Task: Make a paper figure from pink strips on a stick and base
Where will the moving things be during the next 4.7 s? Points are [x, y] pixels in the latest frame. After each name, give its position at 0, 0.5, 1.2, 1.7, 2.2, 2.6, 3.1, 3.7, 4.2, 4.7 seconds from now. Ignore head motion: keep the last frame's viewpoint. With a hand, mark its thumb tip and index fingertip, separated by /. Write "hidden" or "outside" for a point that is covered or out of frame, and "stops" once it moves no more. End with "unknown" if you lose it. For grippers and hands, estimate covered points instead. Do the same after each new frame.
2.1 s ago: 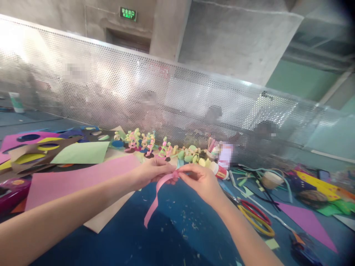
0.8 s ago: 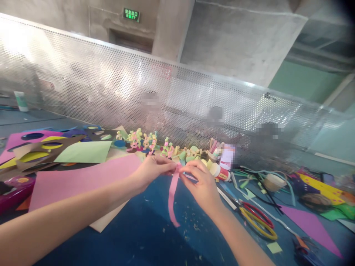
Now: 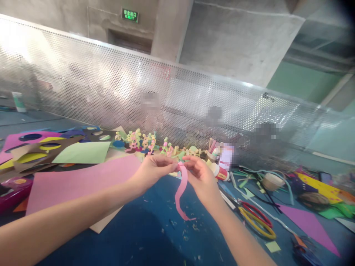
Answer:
pink paper strip: [181, 188] [180, 187] [186, 185] [184, 183] [185, 182] [184, 177] [182, 161] [174, 181] [176, 183] [178, 186]
left hand: [179, 165]/[179, 166] [179, 165]/[180, 168] [180, 173]/[182, 172] [179, 174]/[180, 175] [178, 175]/[181, 175] [180, 176]/[181, 174] [179, 174]/[180, 174] [179, 175]/[178, 168] [178, 175]/[177, 169] [179, 175]/[179, 174]
right hand: [183, 169]/[184, 160] [183, 168]/[182, 165] [183, 168]/[180, 167] [181, 168]/[178, 170] [182, 168]/[187, 169] [183, 168]/[186, 168] [181, 171]/[179, 169] [180, 173]/[180, 172] [182, 172]/[181, 172] [182, 172]/[182, 170]

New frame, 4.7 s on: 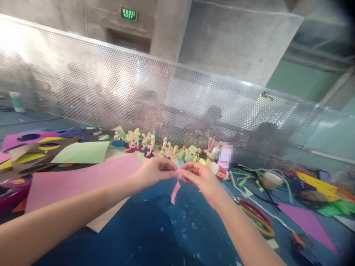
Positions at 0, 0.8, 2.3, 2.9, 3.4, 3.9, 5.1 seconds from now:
pink paper strip: [177, 185] [167, 188] [165, 189] [166, 186] [180, 182] [175, 155] [180, 160]
left hand: [179, 174]/[179, 173] [178, 173]/[178, 172] [177, 174]/[177, 174] [175, 169]/[174, 168] [176, 168]/[177, 168] [178, 169]/[179, 165] [178, 173]/[180, 174]

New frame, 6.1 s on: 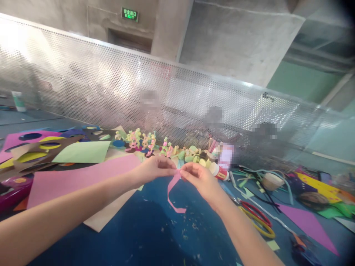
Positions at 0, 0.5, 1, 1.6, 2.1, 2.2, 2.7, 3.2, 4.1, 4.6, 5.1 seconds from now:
pink paper strip: [171, 186] [171, 180] [178, 163] [179, 165] [180, 167] [178, 170] [177, 182] [177, 186] [173, 176] [175, 167] [176, 163]
right hand: [181, 172]/[182, 172] [181, 174]/[178, 168] [181, 171]/[182, 170] [181, 169]/[183, 165] [184, 168]/[182, 168] [184, 169]/[180, 167] [181, 174]/[179, 174] [180, 174]/[180, 177] [180, 177]/[178, 166] [181, 172]/[181, 173] [183, 170]/[183, 170]

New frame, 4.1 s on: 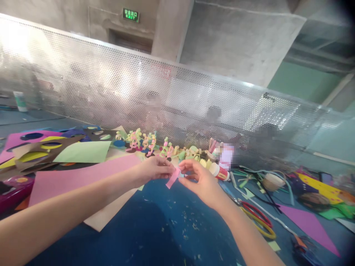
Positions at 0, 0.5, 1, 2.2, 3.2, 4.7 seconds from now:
pink paper strip: [174, 177] [175, 167] [177, 164] [178, 164] [182, 164] [178, 176]
right hand: [181, 178]/[179, 166] [182, 172]/[181, 173] [183, 170]/[183, 170] stops

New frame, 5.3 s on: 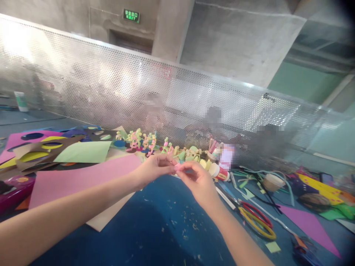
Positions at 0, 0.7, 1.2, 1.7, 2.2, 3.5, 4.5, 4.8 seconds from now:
right hand: [181, 171]/[179, 170] [181, 169]/[181, 164] [183, 169]/[179, 162] [181, 171]/[181, 169] [183, 167]/[186, 168] [182, 171]/[183, 166] [183, 171]/[182, 171] [185, 169]/[181, 166]

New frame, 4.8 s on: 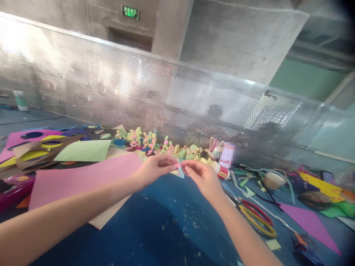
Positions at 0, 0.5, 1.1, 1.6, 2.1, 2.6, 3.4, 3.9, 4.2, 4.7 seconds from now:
pink paper strip: [179, 166] [180, 183] [179, 192] [178, 189] [179, 189] [179, 192] [180, 193] [178, 190] [179, 192] [179, 194]
left hand: [178, 168]/[178, 164] [181, 185]/[182, 183] [181, 192]/[182, 191] [179, 192]/[179, 188] [180, 193]/[179, 189] [180, 195]/[181, 191] [181, 195]/[182, 191] [179, 190]/[182, 188] [180, 191]/[180, 188] [180, 193]/[181, 192]
right hand: [186, 168]/[181, 164] [185, 185]/[182, 184] [183, 192]/[184, 191] [185, 193]/[183, 192] [184, 194]/[182, 193] [183, 196]/[182, 196] [185, 197]/[183, 199] [186, 193]/[183, 191] [185, 194]/[182, 193] [184, 197]/[182, 197]

